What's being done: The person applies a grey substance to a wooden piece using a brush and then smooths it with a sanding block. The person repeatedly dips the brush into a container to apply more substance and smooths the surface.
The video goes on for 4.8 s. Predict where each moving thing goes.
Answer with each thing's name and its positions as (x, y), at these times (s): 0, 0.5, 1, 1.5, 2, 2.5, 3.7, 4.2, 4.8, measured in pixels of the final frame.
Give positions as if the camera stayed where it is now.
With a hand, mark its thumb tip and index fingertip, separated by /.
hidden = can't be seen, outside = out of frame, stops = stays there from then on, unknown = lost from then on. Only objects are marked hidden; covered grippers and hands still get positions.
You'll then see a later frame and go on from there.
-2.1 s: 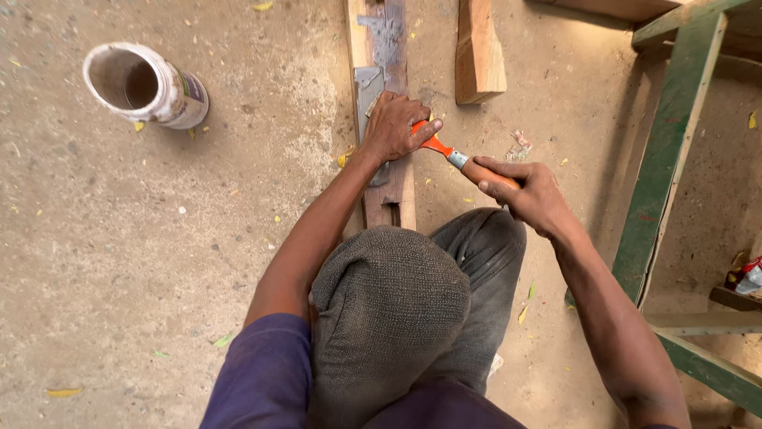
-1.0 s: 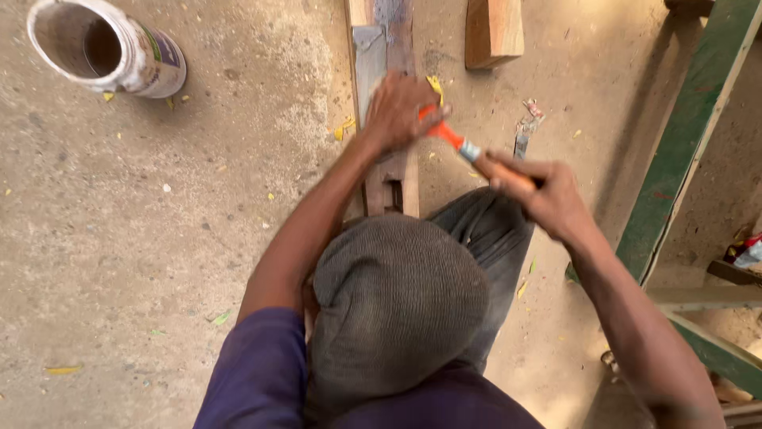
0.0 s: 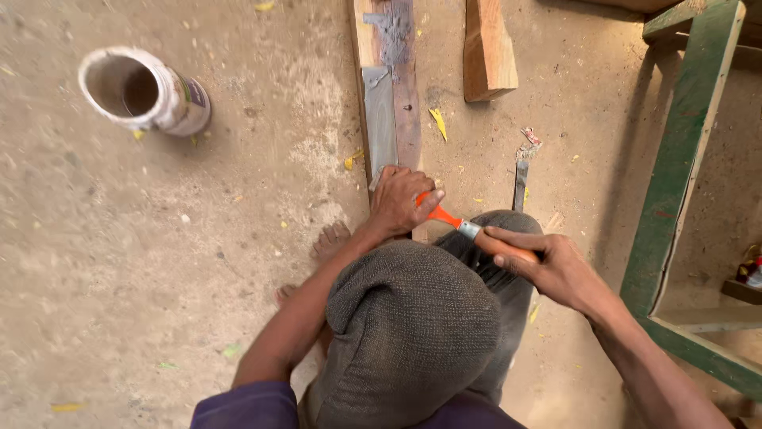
wide orange chisel with wooden handle: (454, 222) (472, 156) (403, 181) (343, 156) (325, 150) (427, 202) (447, 195) (430, 200) (438, 194)
white plastic jar: (146, 93) (146, 93) (173, 68) (255, 98) (274, 107) (242, 93) stops
left hand: (442, 191)/(431, 194) (455, 121)/(453, 92) (247, 81)/(115, 55) (295, 118)/(230, 77) (312, 136)/(266, 96) (274, 133)/(177, 127) (435, 187)/(433, 150) (443, 184)/(423, 176) (446, 180)/(429, 170)
right hand: (488, 256)/(482, 223) (513, 202)/(511, 174) (453, 248)/(456, 209) (396, 210)/(391, 175) (354, 182)/(358, 162) (466, 266)/(467, 237) (476, 252)/(477, 228) (458, 252)/(458, 229) (467, 243)/(465, 220)

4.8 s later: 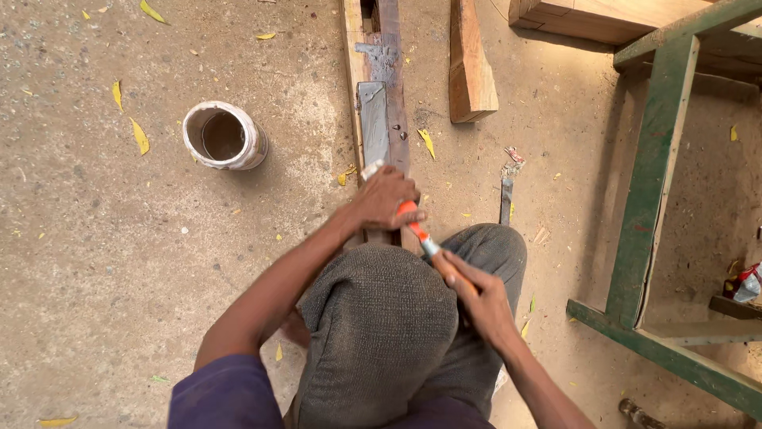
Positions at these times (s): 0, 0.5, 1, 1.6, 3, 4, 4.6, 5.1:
wide orange chisel with wooden handle: (419, 232) (427, 202) (431, 206) (423, 236) hidden (438, 335) (444, 284) (446, 240)
left hand: (424, 220)/(411, 210) (435, 195)/(417, 181) (441, 188)/(426, 176) (433, 221)/(421, 212) (394, 209)/(394, 194) (434, 302)/(419, 293) (451, 266)/(433, 249) (454, 227)/(435, 214)
right hand: (448, 277)/(446, 255) (458, 251)/(456, 231) (462, 250)/(459, 228) (452, 285)/(451, 263) unknown

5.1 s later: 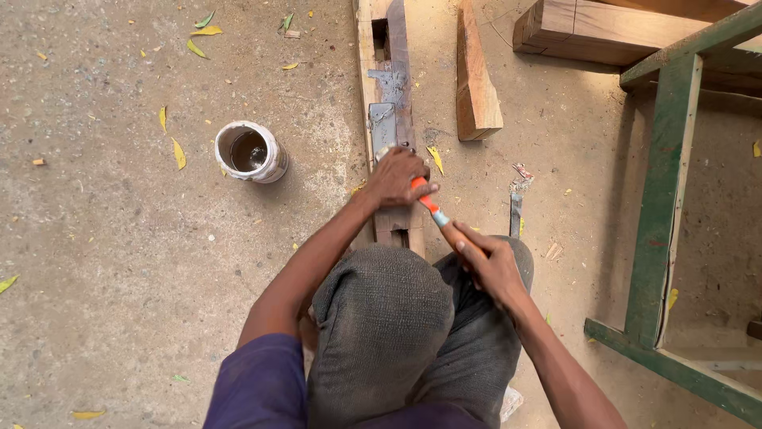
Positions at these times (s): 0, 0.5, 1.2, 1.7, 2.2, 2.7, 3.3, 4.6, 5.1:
wide orange chisel with wooden handle: (430, 205) (433, 185) (428, 213) (427, 171) (439, 173) (439, 160) (444, 156) (455, 165) (446, 178)
left hand: (437, 193)/(422, 186) (438, 173)/(418, 167) (428, 195)/(413, 194) (430, 158)/(416, 157) (438, 153)/(423, 151) (436, 147)/(420, 144) (441, 140)/(423, 139) (443, 173)/(434, 143) (437, 189)/(426, 160)
right hand: (460, 245)/(459, 225) (461, 225)/(459, 208) (463, 246)/(457, 226) (467, 210)/(461, 193) (474, 205)/(469, 191) (476, 191)/(471, 177) (478, 191)/(475, 177) (493, 190)/(487, 177) (481, 208)/(476, 196)

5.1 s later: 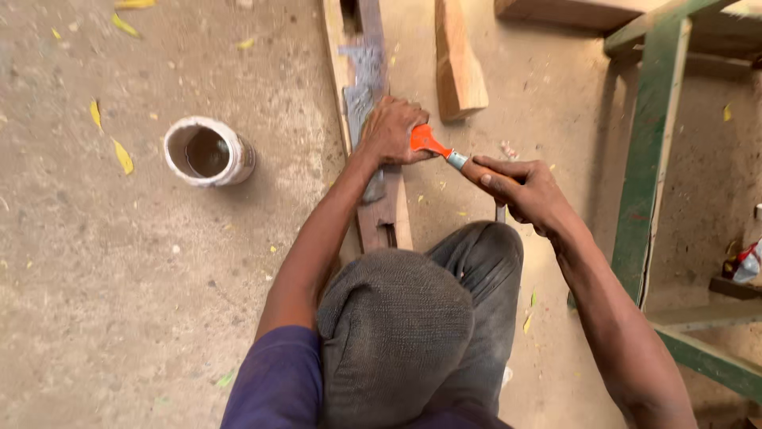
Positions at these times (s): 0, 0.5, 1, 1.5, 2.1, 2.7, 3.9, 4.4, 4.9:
wide orange chisel with wooden handle: (443, 150) (441, 161) (429, 217) (433, 220) (437, 211) (453, 193) (451, 225) (445, 229) (456, 236)
left hand: (434, 162)/(420, 130) (429, 175)/(419, 147) (417, 208)/(411, 180) (419, 206)/(414, 180) (432, 200)/(416, 174) (432, 174)/(442, 150) (464, 131)/(452, 154) (467, 137)/(437, 173) (473, 162)/(465, 164)
right hand: (485, 181)/(478, 167) (478, 205)/(473, 185) (467, 239)/(461, 220) (469, 239)/(458, 215) (475, 226)/(464, 202) (465, 256)/(464, 220) (431, 267)/(436, 236) (429, 270)/(432, 240) (436, 277)/(437, 243)

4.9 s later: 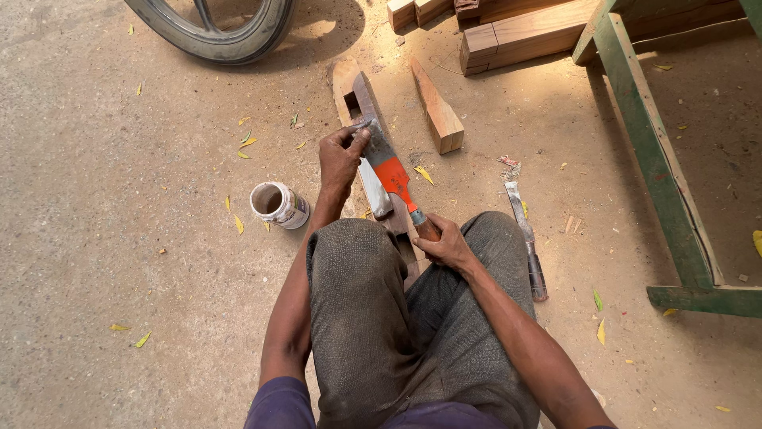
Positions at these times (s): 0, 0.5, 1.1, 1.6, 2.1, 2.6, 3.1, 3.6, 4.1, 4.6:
wide orange chisel with wooden handle: (405, 197) (401, 202) (390, 207) (424, 190) (423, 188) (419, 161) (419, 158) (428, 170) (432, 183) (429, 187)
grey sharpening stone: (374, 188) (374, 188) (374, 188) (367, 184) (369, 173) (374, 166) (366, 159) (369, 150) stops
left hand: (366, 130)/(367, 136) (357, 133)/(363, 152) (361, 133)/(353, 159) (383, 195)/(353, 196) (375, 206)/(354, 190) (380, 192)/(352, 169) (387, 187)/(360, 155) (398, 193)/(376, 159) (406, 213)/(376, 175) (404, 218)/(372, 179)
right hand: (415, 242)/(417, 223) (415, 249)/(418, 233) (397, 229)/(393, 209) (419, 179)/(416, 174) (417, 179)/(417, 174) (411, 166)/(411, 138) (412, 160)/(395, 142) (409, 170)/(392, 162) (416, 180)/(397, 175) (418, 184)/(395, 182)

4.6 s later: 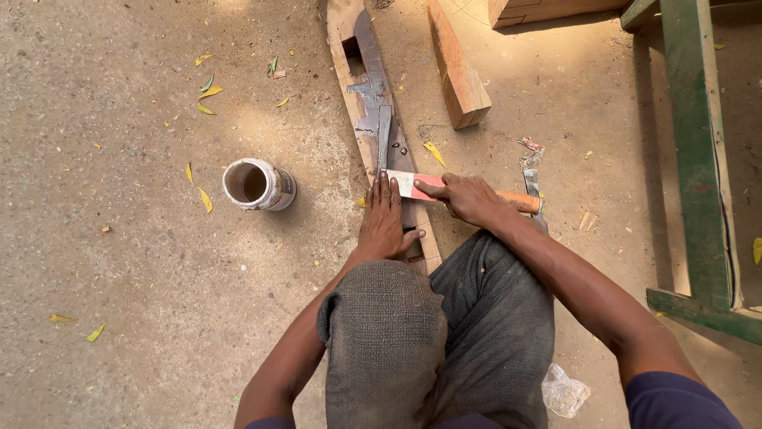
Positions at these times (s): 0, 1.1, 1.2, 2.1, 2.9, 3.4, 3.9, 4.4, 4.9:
wide orange chisel with wooden handle: (461, 193) (472, 190) (474, 188) (481, 186) (477, 189) (477, 182) (476, 173) (483, 166) (486, 145)
left hand: (426, 226)/(391, 172) (435, 224)/(403, 170) (435, 229)/(400, 175) (439, 215)/(415, 156) (442, 227)/(408, 169) (442, 219)/(405, 164) (435, 208)/(405, 161) (443, 195)/(414, 142) (444, 177)/(419, 121)
right hand: (447, 187)/(418, 179) (456, 188)/(428, 177) (456, 189)/(427, 178) (459, 186)/(439, 169) (463, 187)/(432, 176) (460, 176)/(430, 174) (457, 174)/(430, 166) (461, 162)/(437, 155) (459, 145)/(442, 133)

